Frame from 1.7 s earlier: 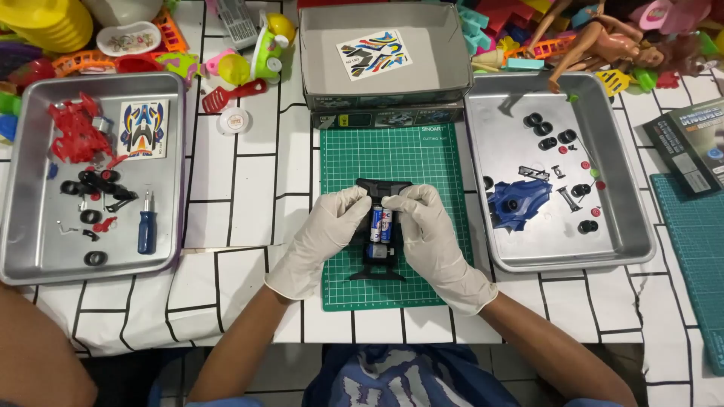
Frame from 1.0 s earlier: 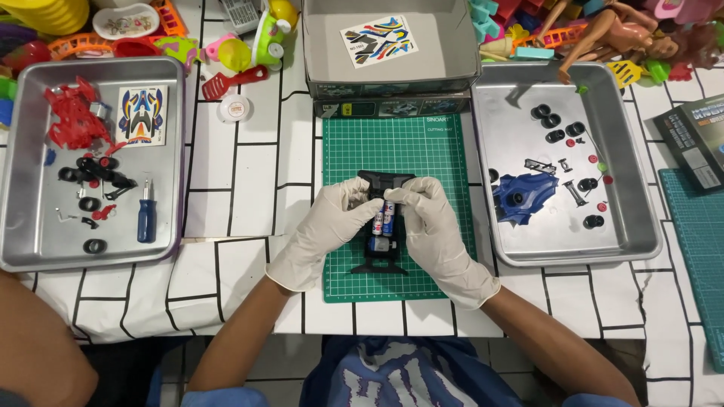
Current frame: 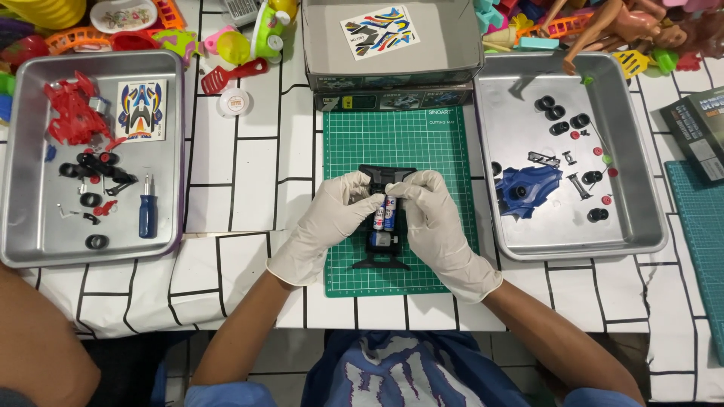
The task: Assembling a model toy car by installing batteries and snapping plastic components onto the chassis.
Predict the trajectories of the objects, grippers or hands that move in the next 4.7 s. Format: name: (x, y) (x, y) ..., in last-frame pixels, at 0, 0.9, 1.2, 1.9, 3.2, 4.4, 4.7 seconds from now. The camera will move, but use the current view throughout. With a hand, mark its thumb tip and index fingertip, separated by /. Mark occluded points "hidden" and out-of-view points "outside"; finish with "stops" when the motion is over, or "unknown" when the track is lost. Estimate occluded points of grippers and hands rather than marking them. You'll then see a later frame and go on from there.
black toy car chassis: (384, 218) (381, 213) (380, 210) (378, 209) (367, 219) (377, 219) (380, 211)
pair of blue and white batteries: (385, 213) (382, 210) (379, 207) (380, 209) (371, 226) (415, 210) (450, 208)
left hand: (383, 197)/(385, 187) (375, 184)/(375, 186) (373, 182)/(370, 184) (371, 181)/(371, 185) (369, 195)/(373, 190) (362, 213)/(362, 185) (372, 220)/(371, 192)
right hand: (409, 191)/(387, 191) (397, 204)/(379, 184) (395, 200)/(374, 178) (401, 192)/(375, 183) (381, 210)/(374, 206) (412, 218)/(403, 186) (436, 213)/(435, 188)

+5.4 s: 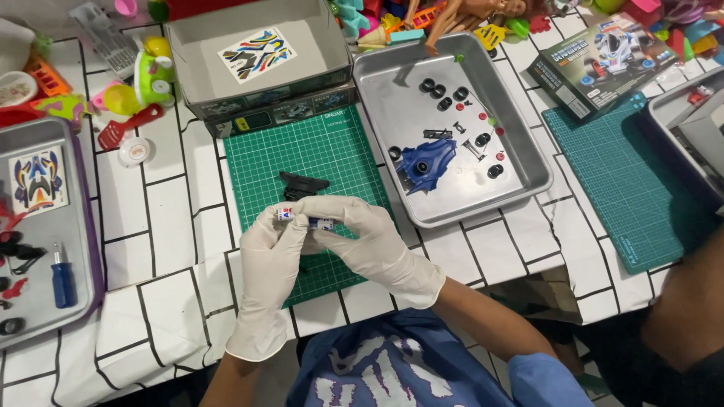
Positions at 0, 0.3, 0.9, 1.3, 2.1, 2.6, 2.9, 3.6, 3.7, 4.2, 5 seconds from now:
black toy car chassis: (302, 198) (302, 198) (302, 198) (302, 198) (302, 198) (292, 223) (297, 226) stops
pair of blue and white batteries: (303, 218) (295, 226) (104, 230) (59, 274) (66, 286) stops
left hand: (308, 215)/(309, 208) (300, 222)/(299, 215) (99, 228)/(93, 228) (38, 258)/(31, 275) (153, 240)/(129, 253) (262, 226)/(284, 198) (268, 232)/(289, 204) (257, 224)/(282, 194) (261, 228)/(287, 198) (262, 226)/(284, 192) (261, 226)/(279, 190)
right hand: (302, 233)/(295, 204) (312, 243)/(296, 198) (319, 265)/(316, 188) (324, 263)/(321, 192) (327, 252)/(323, 196) (307, 200)/(299, 186) (321, 202)/(299, 195) (329, 204)/(298, 181) (331, 204)/(302, 179) (431, 177)/(415, 139) (443, 176)/(432, 138)

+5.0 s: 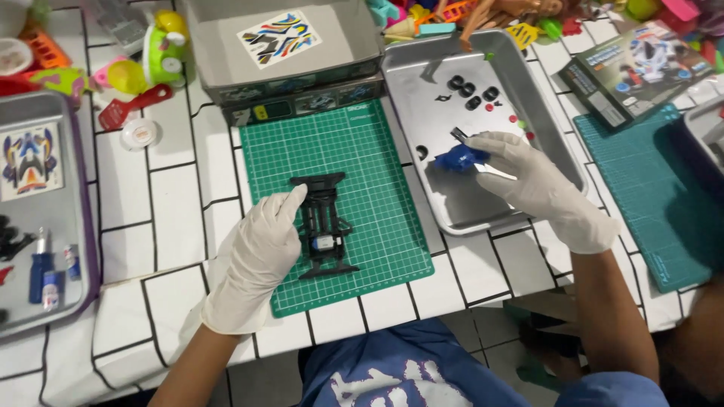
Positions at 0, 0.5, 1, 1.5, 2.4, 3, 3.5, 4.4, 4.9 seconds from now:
black toy wheel: (473, 103) (473, 103) (473, 103) (473, 103) (473, 103) (473, 103) (472, 92) (491, 78) (339, 181)
black wheel rim: (491, 94) (491, 94) (491, 94) (491, 94) (491, 94) (510, 89) hidden hidden hidden
left hand: (278, 223)/(301, 185) (282, 191)/(318, 161) (273, 201)/(287, 170) (276, 202)/(287, 172) (278, 204)/(287, 171) (279, 203)/(286, 175) (280, 205)/(287, 174) (276, 200)/(284, 171) (334, 197)/(322, 160)
right hand: (481, 180)/(471, 138) (479, 153)/(477, 123) (511, 158)/(503, 134) (518, 130)/(517, 109) (504, 109)/(494, 105) (501, 100)/(505, 80) (485, 103)/(480, 88) (492, 88)/(485, 66) (335, 194)/(320, 164)

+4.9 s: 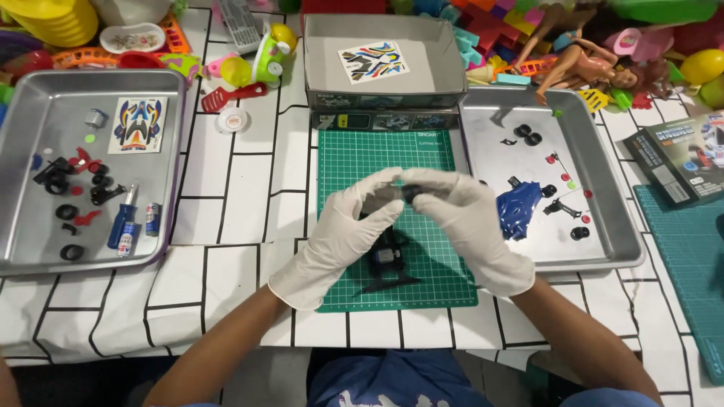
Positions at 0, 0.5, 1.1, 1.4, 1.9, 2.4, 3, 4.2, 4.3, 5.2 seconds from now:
black toy wheel: (412, 193) (400, 206) (402, 215) (404, 210) (375, 205) (410, 218) (410, 231) hidden hidden (497, 174)
left hand: (407, 205)/(403, 171) (404, 221)/(393, 195) (408, 226)/(402, 195) (395, 208)/(407, 192) (390, 213)/(382, 185) (411, 226)/(405, 204) (417, 232)/(412, 209) (388, 277)/(387, 271) (396, 286)/(392, 285) (309, 306)/(296, 207)
right hand: (409, 203)/(403, 173) (398, 212)/(392, 194) (411, 223)/(416, 199) (413, 197)/(409, 188) (459, 189)/(463, 178) (408, 220)/(414, 199) (420, 225)/(420, 203) (420, 280)/(417, 263) (419, 286)/(403, 272) (506, 164)/(511, 164)

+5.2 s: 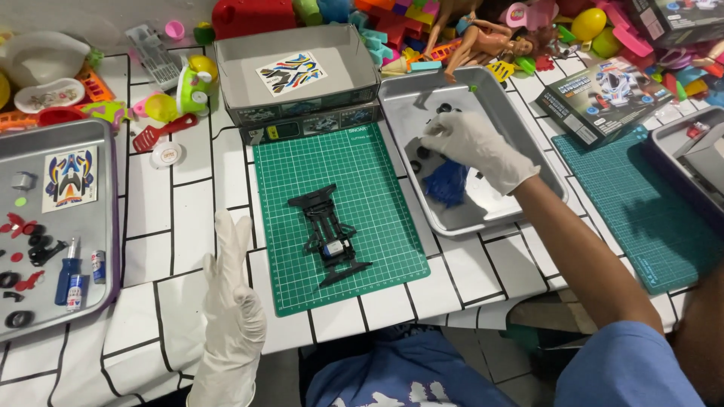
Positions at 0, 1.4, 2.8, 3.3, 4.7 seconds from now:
black toy tire: (415, 166) (415, 166) (416, 163) (419, 161) (329, 193)
left hand: (237, 297)/(222, 214) (257, 278)/(245, 237) (230, 292)/(211, 251) (243, 238)/(223, 197) (334, 195)/(324, 173)
right hand: (423, 139)/(429, 139) (505, 149)/(487, 142) (421, 171)/(407, 155) (417, 172)/(410, 155) (341, 191)/(328, 162)

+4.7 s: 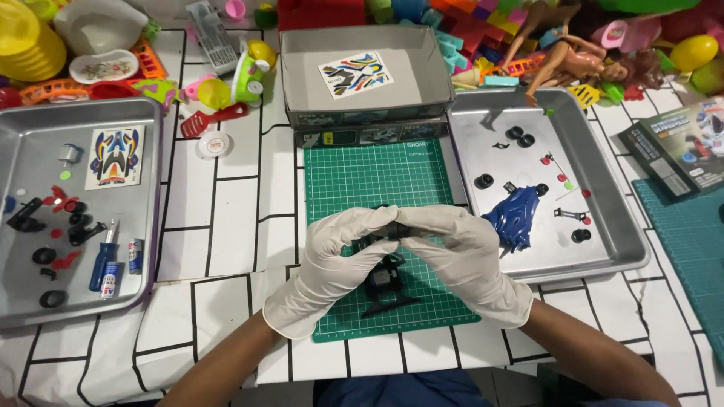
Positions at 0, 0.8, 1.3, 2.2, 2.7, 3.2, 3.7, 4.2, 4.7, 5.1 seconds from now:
black toy wheel: (484, 181) (484, 181) (484, 181) (484, 181) (484, 181) (484, 181) (484, 181) (493, 179) (501, 129) (368, 81)
black toy tire: (395, 231) (392, 247) (386, 249) (399, 280) (397, 286) (458, 220) (499, 176) (496, 178) (510, 127) (375, 75)
left hand: (400, 232)/(393, 207) (385, 250)/(392, 226) (400, 253)/(389, 242) (402, 292)/(398, 266) (407, 294)/(398, 286) (385, 276)/(383, 276) (330, 255)/(315, 222) (324, 259)/(303, 219) (323, 259)/(300, 220) (318, 260)/(300, 222)
right hand: (410, 231)/(402, 198) (407, 249)/(415, 209) (402, 263)/(426, 196) (406, 285)/(408, 257) (414, 286)/(405, 259) (387, 287)/(406, 290) (498, 192)/(493, 169) (491, 188)/(487, 176) (490, 139)/(485, 118) (367, 89)/(359, 82)

